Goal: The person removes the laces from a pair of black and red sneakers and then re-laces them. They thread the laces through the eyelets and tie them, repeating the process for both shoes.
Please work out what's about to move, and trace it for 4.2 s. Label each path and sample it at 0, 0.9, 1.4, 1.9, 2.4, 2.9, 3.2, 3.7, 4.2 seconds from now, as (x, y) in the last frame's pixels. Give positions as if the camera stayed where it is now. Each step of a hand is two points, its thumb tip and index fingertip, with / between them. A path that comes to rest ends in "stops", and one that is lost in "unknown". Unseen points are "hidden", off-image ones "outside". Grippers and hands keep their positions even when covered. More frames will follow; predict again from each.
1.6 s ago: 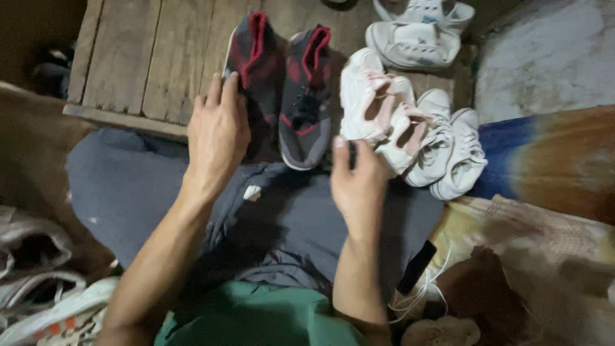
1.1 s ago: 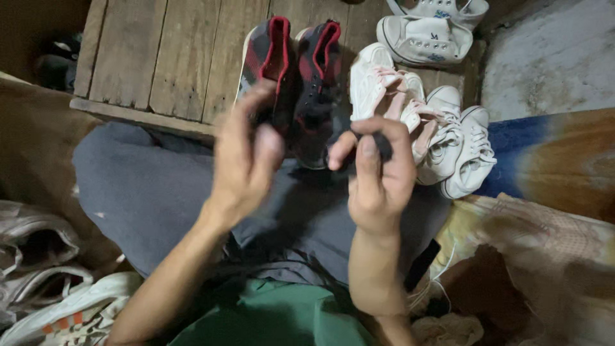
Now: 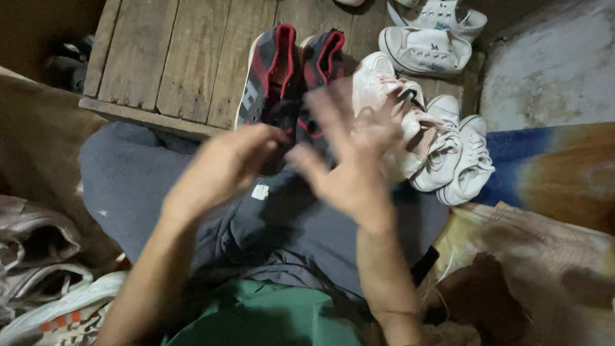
black shoelace: (370, 113) (376, 116) (373, 117) (372, 120) (372, 120) (244, 108) (297, 136) (374, 108) (362, 113)
left hand: (271, 152)/(277, 138) (268, 133)/(270, 123) (273, 130)/(278, 117) (266, 124)/(269, 114) (267, 131)/(269, 122) (158, 94)/(160, 89) (172, 98)/(171, 99) (276, 165)/(277, 160) (264, 126)/(240, 103)
right hand: (301, 159)/(321, 106) (303, 149)/(307, 144) (287, 127)/(292, 124) (273, 127)/(292, 98) (275, 137)/(275, 99) (280, 143)/(279, 111) (282, 158)/(287, 148) (280, 172)/(278, 158) (284, 139)/(285, 132)

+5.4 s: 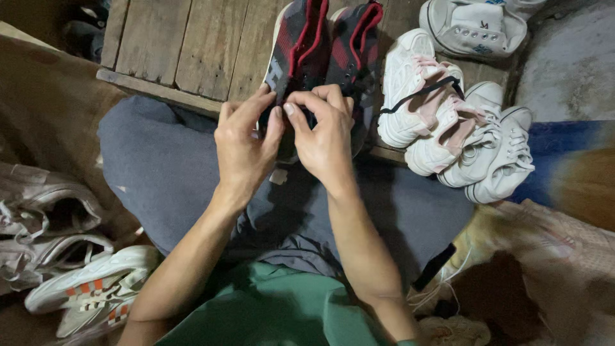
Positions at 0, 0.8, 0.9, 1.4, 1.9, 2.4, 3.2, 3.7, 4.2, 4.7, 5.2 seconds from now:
black and red sneaker: (296, 73) (298, 74) (297, 73) (296, 76) (296, 74) (296, 74) (267, 71) (277, 66) (283, 69) stops
black shoelace: (399, 102) (399, 103) (401, 101) (274, 97) (307, 105) (261, 90) (246, 99) (290, 97) (281, 106) (273, 115) (289, 89)
left hand: (277, 114)/(270, 95) (275, 111)/(272, 93) (274, 110)/(272, 94) outside/(29, 34) (271, 123)/(254, 105) (28, 10)/(65, 22) (227, 80)/(216, 72) (243, 91)/(242, 100) (279, 120)/(308, 133) (269, 137)/(281, 145) (179, 81)/(194, 95)
right hand: (288, 106)/(292, 98) (291, 108)/(294, 99) (291, 108)/(295, 97) (283, 121)/(299, 88) (309, 120)/(320, 101) (312, 118)/(322, 116) (265, 127)/(273, 119) (352, 115)/(354, 104) (308, 148)/(301, 135) (305, 127)/(280, 137) (407, 82)/(390, 86)

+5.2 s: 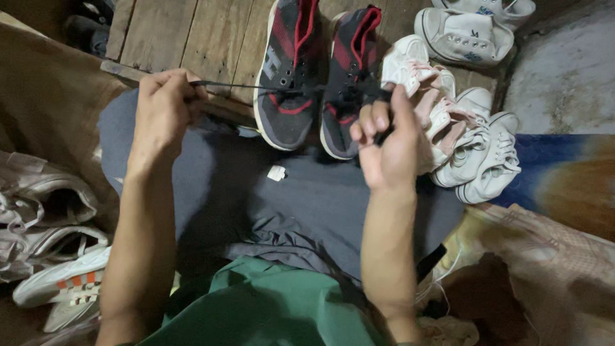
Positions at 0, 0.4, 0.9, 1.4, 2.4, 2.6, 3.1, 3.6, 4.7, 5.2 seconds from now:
black and red sneaker: (289, 71) (289, 71) (289, 71) (289, 71) (301, 75) (297, 78) (294, 76) (288, 76) (282, 75) (285, 61)
black shoelace: (293, 90) (308, 95) (292, 95) (300, 85) (316, 107) (312, 112) (297, 102) (342, 96) (291, 101) (313, 103)
left hand: (185, 79)/(200, 94) (187, 77)/(187, 67) (267, 93)/(266, 86) (244, 70)/(249, 64) (303, 62)/(302, 37) (299, 67)/(291, 44) (291, 122)/(273, 62) (285, 103)/(282, 89) (282, 114)/(256, 74) (303, 100)/(311, 87)
right hand: (405, 87)/(389, 91) (390, 86)/(413, 64) (306, 105)/(314, 96) (355, 79)/(360, 70) (325, 130)/(320, 94) (319, 152)/(307, 131) (305, 115)/(306, 95) (402, 92)/(403, 80) (307, 97)/(310, 96) (303, 109)/(312, 91)

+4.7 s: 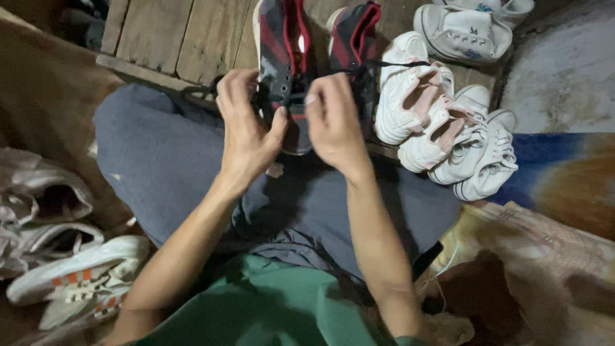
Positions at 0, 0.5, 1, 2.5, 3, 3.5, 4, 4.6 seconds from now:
black and red sneaker: (285, 71) (289, 57) (288, 58) (288, 58) (289, 71) (291, 68) (293, 73) (279, 76)
black shoelace: (293, 98) (316, 101) (313, 91) (349, 104) (341, 111) (336, 109) (355, 112) (358, 130)
left hand: (284, 111)/(258, 69) (306, 98)/(315, 85) (301, 89)/(308, 76) (314, 102)/(323, 84) (298, 126)/(272, 78) (289, 107)/(272, 87) (272, 92)/(302, 68) (275, 84)/(267, 73)
right hand: (310, 95)/(313, 94) (306, 107)/(316, 89) (322, 99)/(323, 88) (328, 114)/(331, 98) (341, 97)/(336, 92) (301, 102)/(308, 90) (335, 95)/(335, 92) (326, 108)/(328, 102)

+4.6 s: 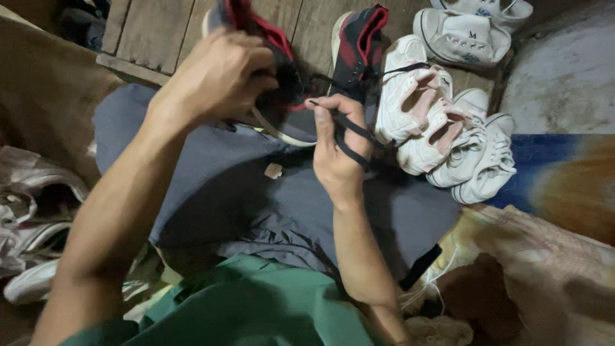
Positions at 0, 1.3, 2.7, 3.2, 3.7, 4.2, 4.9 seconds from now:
black and red sneaker: (274, 77) (267, 86) (246, 84) (244, 82) (240, 82) (248, 71) (257, 91)
black shoelace: (351, 130) (313, 150) (258, 69) (243, 49) (212, 50) (255, 72) (325, 110)
left hand: (269, 85)/(262, 74) (276, 107)/(265, 104) outside/(180, 6) (220, 52)/(213, 49) (153, 35)/(141, 12) (184, 40)/(167, 1) (300, 96)/(311, 81)
right hand: (319, 108)/(321, 102) (281, 132)/(279, 123) (295, 123)/(286, 68) (279, 126)/(293, 60) (274, 124)/(293, 64) (258, 119)/(295, 69) (296, 103)/(313, 75)

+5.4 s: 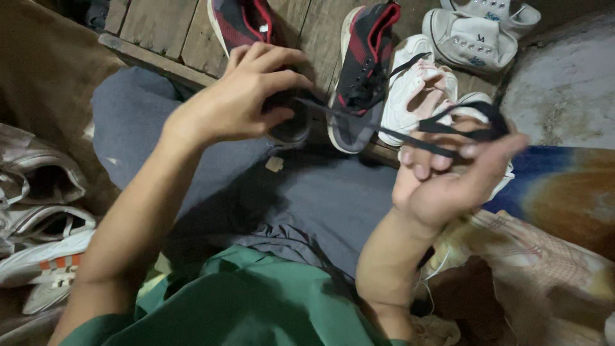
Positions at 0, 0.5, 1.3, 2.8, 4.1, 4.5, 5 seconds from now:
black and red sneaker: (264, 62) (267, 65) (266, 58) (269, 76) (269, 82) (272, 84) (266, 76)
black shoelace: (413, 137) (407, 64) (402, 54) (328, 67) (319, 83) (324, 85) hidden
left hand: (285, 117)/(311, 84) (278, 109)/(267, 51) (306, 128)/(311, 113) (275, 71)/(276, 33) (282, 84)/(277, 74) (286, 84)/(283, 76) unknown
right hand: (524, 150)/(454, 161) (467, 97)/(460, 80) (456, 106)/(476, 64) (391, 95)/(366, 110) (300, 85)/(303, 79) (299, 79)/(309, 75) (273, 104)/(318, 68)

